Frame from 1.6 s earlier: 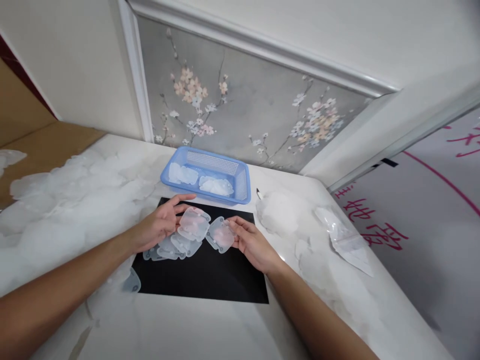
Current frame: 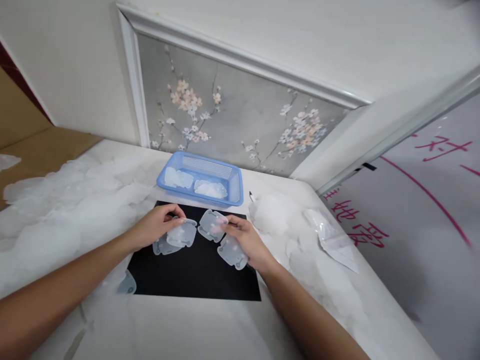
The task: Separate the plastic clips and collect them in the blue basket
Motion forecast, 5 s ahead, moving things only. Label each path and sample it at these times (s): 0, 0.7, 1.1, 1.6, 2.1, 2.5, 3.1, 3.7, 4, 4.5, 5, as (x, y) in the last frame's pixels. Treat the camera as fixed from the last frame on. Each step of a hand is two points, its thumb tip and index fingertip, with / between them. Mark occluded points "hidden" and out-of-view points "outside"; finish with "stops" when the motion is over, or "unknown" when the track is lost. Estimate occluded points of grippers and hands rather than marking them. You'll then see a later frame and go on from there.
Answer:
translucent plastic clip: (233, 252) (236, 249) (232, 259) (243, 258) (240, 267) (236, 263) (229, 257) (233, 257) (240, 255) (232, 240) (228, 253)
translucent plastic clip: (212, 226) (225, 232) (217, 250) (227, 251) (221, 259) hidden hidden hidden hidden hidden hidden
translucent plastic clip: (182, 234) (190, 221) (196, 228) (210, 230) (204, 238) (208, 239) (214, 242) (213, 231) (213, 231) (213, 231) (229, 232)
translucent plastic clip: (166, 244) (166, 244) (166, 244) (166, 244) (166, 244) (166, 244) (166, 244) (166, 244) (182, 235) (181, 222) (185, 224)
left hand: (188, 219)/(184, 222) (190, 221)/(190, 209) (193, 229)/(199, 215) (192, 223)/(197, 215) (195, 227)/(194, 231) (190, 218)/(196, 216) (188, 228)/(192, 220) (186, 219)/(189, 214) (188, 237)/(196, 218) (189, 210)/(187, 211) (188, 212)/(190, 211)
right hand: (218, 225)/(218, 223) (225, 220)/(226, 226) (208, 226)/(211, 226) (216, 227)/(219, 226) (208, 234)/(210, 234) (278, 245)/(271, 242) (214, 221)/(217, 231) (224, 234)/(226, 218) (233, 238)/(234, 216) (225, 219)/(224, 220) (225, 234)/(223, 224)

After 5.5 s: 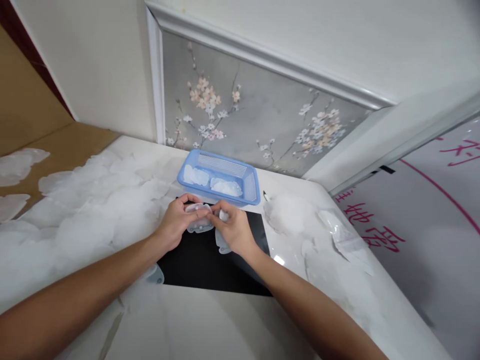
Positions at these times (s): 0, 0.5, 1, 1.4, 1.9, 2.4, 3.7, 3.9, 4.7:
bunch of translucent plastic clips: hidden hidden (126, 232) (187, 219) (204, 225) (205, 216) (197, 202) stops
translucent plastic clip: hidden hidden hidden hidden hidden (240, 228) (249, 230) stops
left hand: (211, 209)/(199, 205) (103, 113)/(114, 108) (5, 77)/(8, 64) (132, 144)/(145, 142) (207, 251)/(212, 222) (215, 234)/(212, 228) (217, 220)/(227, 214) (228, 223)/(227, 222) (217, 241)/(231, 221)
right hand: (208, 213)/(208, 216) (215, 163)/(221, 155) (105, 269)/(86, 235) (187, 224)/(175, 221) (229, 243)/(223, 227) (241, 238)/(236, 229) (260, 217)/(255, 215) (262, 214)/(255, 215) (260, 225)/(253, 219)

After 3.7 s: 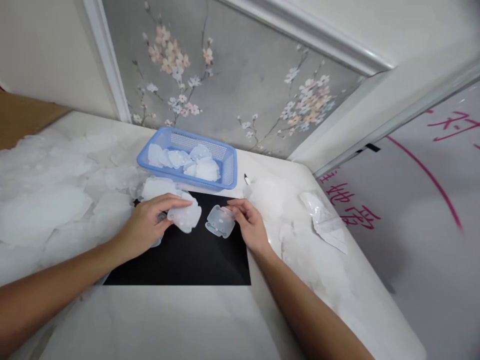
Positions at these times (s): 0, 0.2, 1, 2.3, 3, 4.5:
translucent plastic clip: (220, 221) (221, 222) (220, 224) (222, 219) (206, 229) (238, 246)
translucent plastic clip: (185, 214) (188, 215) (192, 222) (184, 223) (182, 227) hidden
left hand: (178, 214)/(191, 206) (190, 216)/(192, 214) (180, 237)/(199, 212) (182, 201)/(191, 205) (177, 198)/(192, 202) (179, 195)/(186, 195)
right hand: (232, 206)/(228, 205) (233, 204)/(228, 205) (231, 215)/(225, 209) (237, 200)/(223, 209) (213, 212)/(207, 220) (226, 227)/(214, 217)

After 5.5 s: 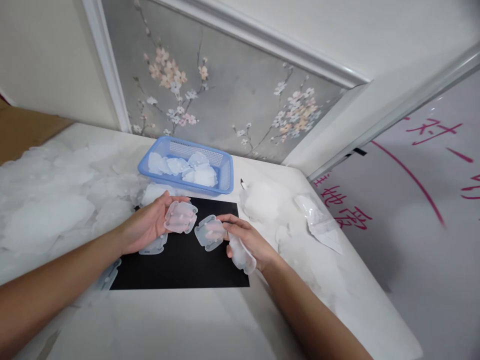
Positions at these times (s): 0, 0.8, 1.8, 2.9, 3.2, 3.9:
translucent plastic clip: (241, 254) (210, 247) hidden (234, 251) (240, 254) (242, 251)
translucent plastic clip: (181, 217) (180, 251) hidden hidden hidden hidden
translucent plastic clip: hidden hidden hidden (206, 226) (212, 233) (212, 227)
left hand: (172, 190)/(189, 199) (173, 199)/(195, 202) (160, 226)/(150, 232) (156, 232)/(183, 196) (172, 234)/(188, 202) (184, 209)/(188, 216)
right hand: (221, 223)/(216, 220) (185, 222)/(198, 225) (178, 215)/(180, 212) (219, 228)/(215, 227) (218, 219)/(222, 224) (222, 219)/(216, 216)

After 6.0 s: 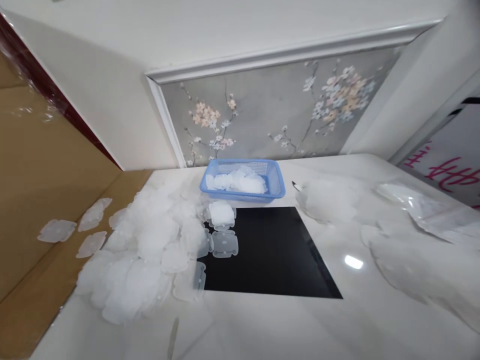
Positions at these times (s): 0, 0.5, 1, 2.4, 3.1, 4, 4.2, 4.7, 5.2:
translucent plastic clip: (223, 243) (222, 242) (255, 227) (259, 229) stops
translucent plastic clip: hidden hidden (233, 230) (246, 240) (249, 244) (249, 244) (250, 244) (255, 230) hidden

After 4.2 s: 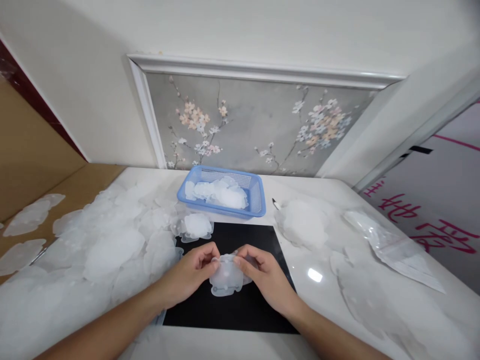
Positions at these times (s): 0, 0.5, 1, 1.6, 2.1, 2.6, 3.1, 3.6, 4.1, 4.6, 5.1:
translucent plastic clip: (240, 269) (240, 269) (240, 269) (246, 244) (246, 241) (242, 245) (244, 249) (250, 255) (246, 261) hidden hidden
translucent plastic clip: (227, 275) (234, 259) hidden hidden hidden hidden hidden hidden hidden hidden hidden
translucent plastic clip: hidden hidden hidden (211, 251) (209, 248) (210, 250) (213, 254) (228, 260) (228, 259) hidden hidden
left hand: (223, 261)/(216, 269) (204, 237)/(204, 256) (197, 234)/(199, 238) (212, 249)/(213, 234) (204, 240)/(213, 225) (194, 255)/(214, 230) (209, 262)/(221, 240) (223, 256)/(218, 263) (222, 256)/(225, 240) (191, 229)/(197, 218) (197, 244)/(198, 233)
right hand: (233, 255)/(241, 269) (242, 254)/(247, 265) (406, 273)/(405, 270) (243, 244)/(247, 242) (254, 243)/(248, 235) (250, 260)/(239, 240) (247, 243)/(253, 251) (256, 229)/(242, 234) (239, 253)/(239, 238) (218, 238)/(218, 239) (251, 256)/(234, 249)

